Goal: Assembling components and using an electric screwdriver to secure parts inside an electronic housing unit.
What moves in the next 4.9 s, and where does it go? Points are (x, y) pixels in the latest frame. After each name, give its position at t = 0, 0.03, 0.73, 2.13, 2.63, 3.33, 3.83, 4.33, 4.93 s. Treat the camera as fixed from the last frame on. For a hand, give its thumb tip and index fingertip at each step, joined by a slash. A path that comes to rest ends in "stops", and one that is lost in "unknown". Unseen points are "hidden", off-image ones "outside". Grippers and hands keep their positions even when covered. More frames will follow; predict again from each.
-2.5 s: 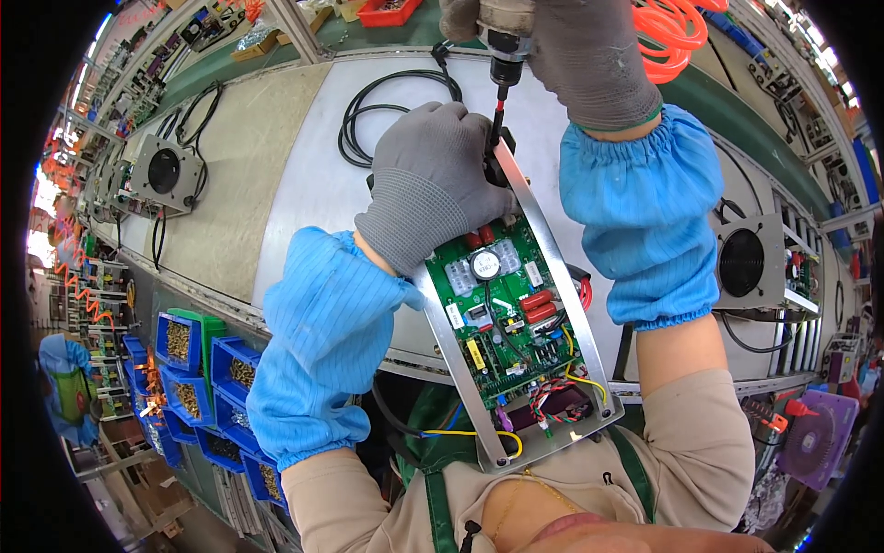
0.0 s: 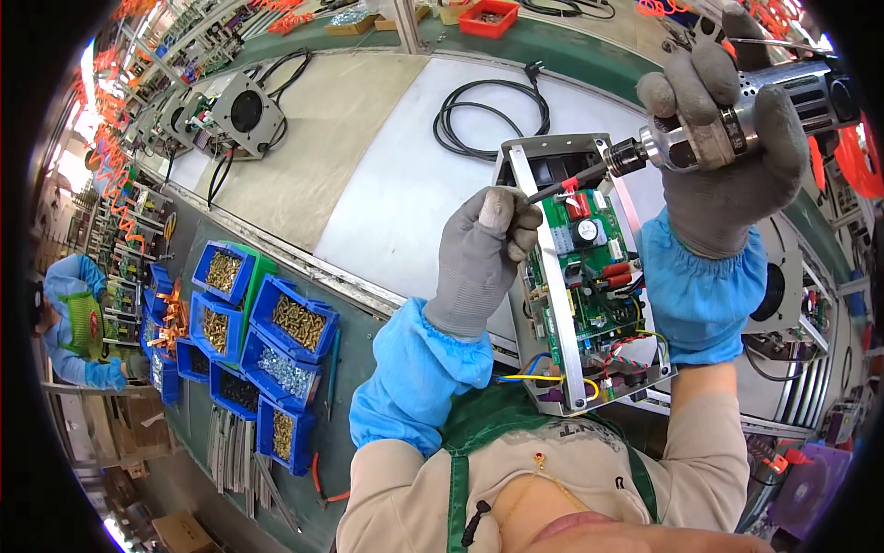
electric screwdriver: (732, 127) (732, 127) (725, 97) (567, 18) (543, 25) (545, 31) (749, 430) (689, 436) (685, 433)
open metal housing with circuit board and power cord: (583, 276) (583, 276) (583, 276) (586, 276) (585, 276) (586, 279) (563, 261) (554, 267) (555, 262)
left hand: (492, 194)/(523, 203) (491, 194)/(522, 203) (499, 184)/(485, 140) (537, 211)/(521, 148) (535, 204)/(520, 145) (535, 210)/(520, 146) (511, 186)/(499, 134) (507, 183)/(497, 136) (445, 337)/(445, 328)
right hand: (782, 107)/(719, 0) (782, 109)/(721, 2) (781, 102)/outside outside outside outside (748, 417)/(749, 382) (684, 414)/(684, 410) (590, 422)/(601, 413)

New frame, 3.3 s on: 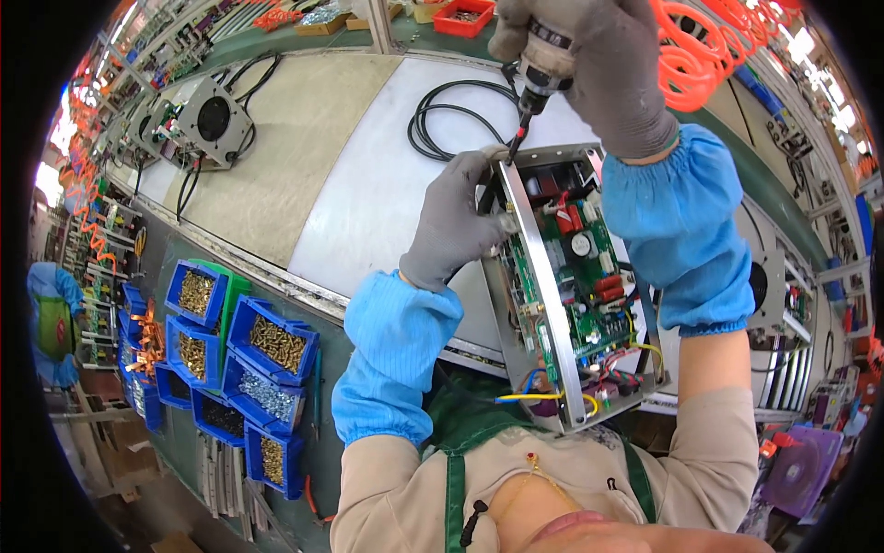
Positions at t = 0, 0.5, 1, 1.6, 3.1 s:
electric screwdriver: (555, 39) (742, 428) (679, 431) (674, 429) hidden
open metal housing with circuit board and power cord: (573, 288) (548, 269) (538, 275) (539, 270) (590, 223)
light gray conveyor pallet board: (467, 214) (467, 214) (467, 214) (467, 214) (502, 232)
left hand: (522, 221)/(506, 154) (496, 196)/(482, 142) (492, 193)/(479, 143) (431, 352)/(429, 342) (325, 241)/(307, 238)
right hand: outside (739, 412)/(737, 379) (671, 410)/(671, 405) (580, 425)/(590, 415) (663, 311)/(696, 278)

